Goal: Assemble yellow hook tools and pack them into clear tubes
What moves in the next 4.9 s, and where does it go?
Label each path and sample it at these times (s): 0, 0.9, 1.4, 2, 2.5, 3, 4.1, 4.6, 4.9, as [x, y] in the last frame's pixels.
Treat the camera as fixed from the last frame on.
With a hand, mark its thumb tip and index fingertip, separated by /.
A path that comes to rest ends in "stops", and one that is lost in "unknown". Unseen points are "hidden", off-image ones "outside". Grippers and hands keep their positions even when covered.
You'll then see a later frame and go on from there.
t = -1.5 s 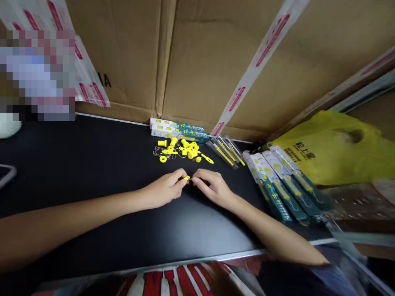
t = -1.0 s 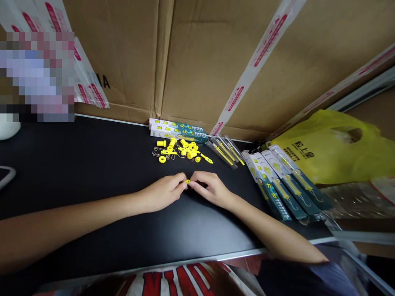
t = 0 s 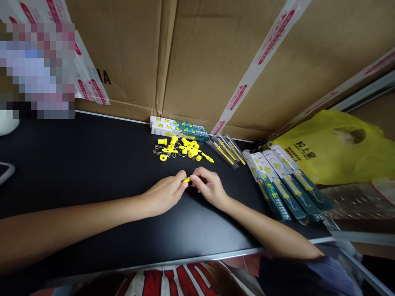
yellow plastic rod with spring and cap: [186, 180] [187, 180] [187, 181] [190, 181] [194, 185] [191, 187] [189, 193] stops
metal wire hook: [191, 184] [190, 185] [189, 186] hidden hidden hidden [193, 196] [190, 196] hidden
left hand: [187, 184]/[183, 189] [187, 183]/[181, 193] [186, 184]/[182, 192] [190, 183]/[182, 193] [194, 185]/[186, 199] [193, 188]/[190, 199] [186, 196]/[184, 208] stops
right hand: [191, 177]/[194, 185] [189, 181]/[193, 189] [189, 180]/[194, 188] [193, 182]/[197, 190] [198, 184]/[201, 191] [195, 185]/[200, 186] [197, 198]/[202, 202] [190, 198]/[201, 199] [193, 197]/[198, 197]

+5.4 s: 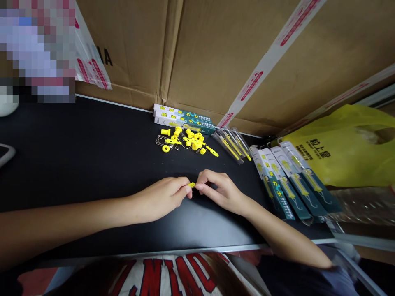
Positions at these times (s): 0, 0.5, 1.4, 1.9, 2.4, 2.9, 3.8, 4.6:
yellow plastic rod with spring and cap: [191, 185] [189, 189] [188, 181] [193, 182] [181, 192] [189, 160] [178, 156] [168, 156]
metal wire hook: hidden hidden hidden hidden [195, 192] [198, 187] [195, 179] hidden
left hand: [189, 186]/[188, 200] [191, 190]/[190, 203] [190, 183]/[190, 182] [194, 185]/[186, 193] [198, 179]/[190, 185] [177, 138]/[193, 151] [186, 156]/[193, 156] [175, 143]/[176, 154]
right hand: [197, 188]/[202, 193] [193, 187]/[200, 194] [194, 179]/[200, 188] [195, 184]/[199, 192] [197, 183]/[196, 188] [205, 169]/[203, 179] [192, 178]/[192, 175] [187, 186]/[187, 188]

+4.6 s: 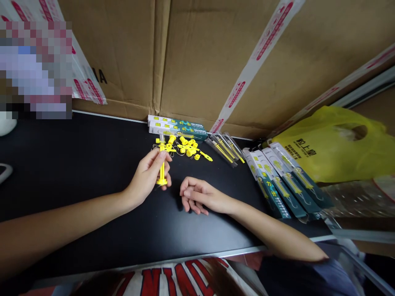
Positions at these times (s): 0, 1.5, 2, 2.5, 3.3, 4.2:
yellow plastic rod with spring and cap: [162, 164] [177, 191] [164, 199] [162, 193] [164, 192] [165, 186]
metal wire hook: hidden hidden [146, 213] [143, 210] [154, 211] [158, 207]
flat yellow plastic connector: [206, 156] [206, 156] [206, 156] [206, 155] [203, 171] [204, 174]
left hand: [169, 152]/[170, 162] [184, 189]/[186, 197] [188, 188]/[183, 190] [185, 175]/[181, 183] [183, 176]/[179, 186] [180, 168]/[177, 179]
right hand: [183, 193]/[183, 195] [197, 173]/[195, 174] [191, 178]/[195, 181] [207, 155]/[207, 157] [196, 170]/[203, 171] [202, 177]/[199, 180]

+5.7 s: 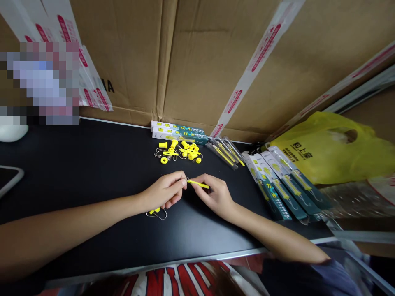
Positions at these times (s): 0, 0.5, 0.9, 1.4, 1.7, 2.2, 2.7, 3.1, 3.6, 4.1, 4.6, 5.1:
yellow plastic rod with spring and cap: [162, 206] [160, 208] [158, 209] [158, 210] [158, 211] [156, 213] [158, 211] [158, 212] [156, 214] [158, 213] [160, 210] [164, 205]
metal wire hook: [160, 216] [158, 219] [158, 220] [158, 220] [158, 220] [158, 221] [158, 221] [158, 222] [159, 223] [160, 224] [161, 223] [160, 229]
flat yellow plastic connector: [199, 183] [200, 179] [190, 182] [189, 182] [189, 184] [190, 182] [189, 181] [190, 182] [191, 185] [188, 182] [194, 177] [190, 180]
left hand: [186, 181]/[184, 189] [185, 179]/[184, 188] [186, 179]/[184, 187] [187, 180]/[183, 187] [188, 178]/[180, 187] [188, 178]/[182, 188] [188, 178]/[184, 188] [188, 178]/[184, 188] [187, 178]/[180, 188] [187, 177]/[180, 187] [186, 177]/[181, 180] [187, 177]/[183, 182]

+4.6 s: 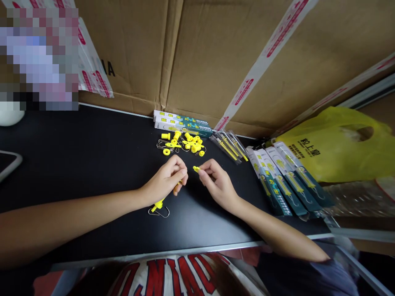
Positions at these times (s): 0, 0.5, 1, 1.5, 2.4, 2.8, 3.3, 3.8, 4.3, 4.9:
yellow plastic rod with spring and cap: [162, 201] [166, 197] [161, 196] [159, 202] [157, 211] [160, 209] [163, 206] [166, 206] [170, 195] [171, 190]
metal wire hook: [162, 214] [161, 219] [155, 215] [158, 215] [162, 220] [161, 219] [162, 229] [162, 231] [157, 225] [157, 220]
flat yellow plastic connector: [197, 169] [193, 172] [194, 173] [194, 175] [195, 182] [191, 180] [191, 178] [200, 181] [203, 172] [198, 166]
left hand: [188, 169]/[184, 173] [189, 170]/[186, 174] [181, 170]/[181, 173] [187, 171]/[183, 176] [190, 173]/[185, 178] [190, 174]/[184, 178] [191, 171]/[186, 176] [194, 177]/[191, 181] [194, 171]/[194, 181] [193, 170]/[189, 178]
right hand: [199, 172]/[200, 176] [194, 175]/[198, 178] [193, 177]/[199, 179] [194, 178]/[199, 180] [193, 184]/[196, 188] [193, 186]/[196, 191] [193, 185]/[192, 187] [194, 182]/[200, 186] [203, 174]/[202, 172] [212, 156]/[210, 152]

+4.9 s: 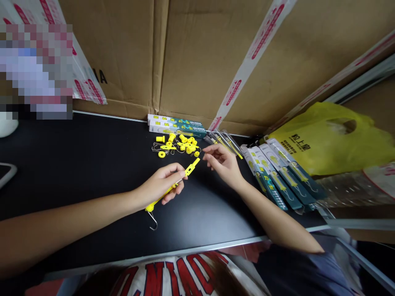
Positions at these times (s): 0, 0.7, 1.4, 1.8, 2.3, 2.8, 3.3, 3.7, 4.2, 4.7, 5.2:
yellow plastic rod with spring and cap: [167, 192] [166, 190] [168, 192] [169, 195] [168, 189] [175, 190] [184, 187] [205, 165] [208, 164] [209, 167] [210, 171]
metal wire hook: [154, 222] [158, 215] [159, 216] [159, 217] [158, 216] [166, 211] [172, 205] [184, 178] hidden hidden hidden
flat yellow plastic connector: [192, 167] [188, 164] [191, 168] [194, 174] [195, 169] [210, 167] [221, 163] [246, 144] [244, 144] [240, 141] [244, 139]
clear plastic tube: hidden [222, 141] [223, 143] [218, 147] [208, 159] [214, 165] [226, 159] [252, 140] [250, 139] [241, 140] [224, 157]
left hand: [188, 171]/[184, 179] [185, 170]/[182, 177] [188, 174]/[184, 181] [191, 179]/[185, 186] [182, 175]/[183, 174] [186, 183]/[192, 164] [193, 177]/[193, 172] [188, 169]/[192, 180] [191, 176]/[191, 187] [192, 181]/[192, 188] [194, 185]/[194, 193]
right hand: [206, 156]/[204, 153] [219, 151]/[223, 148] [224, 141]/[220, 137] [219, 146]/[217, 141] [207, 162]/[202, 156] [202, 179]/[196, 169] [198, 181]/[197, 171] [220, 158]/[220, 151] [221, 158]/[221, 151] [213, 165]/[209, 161] [198, 185]/[196, 178]

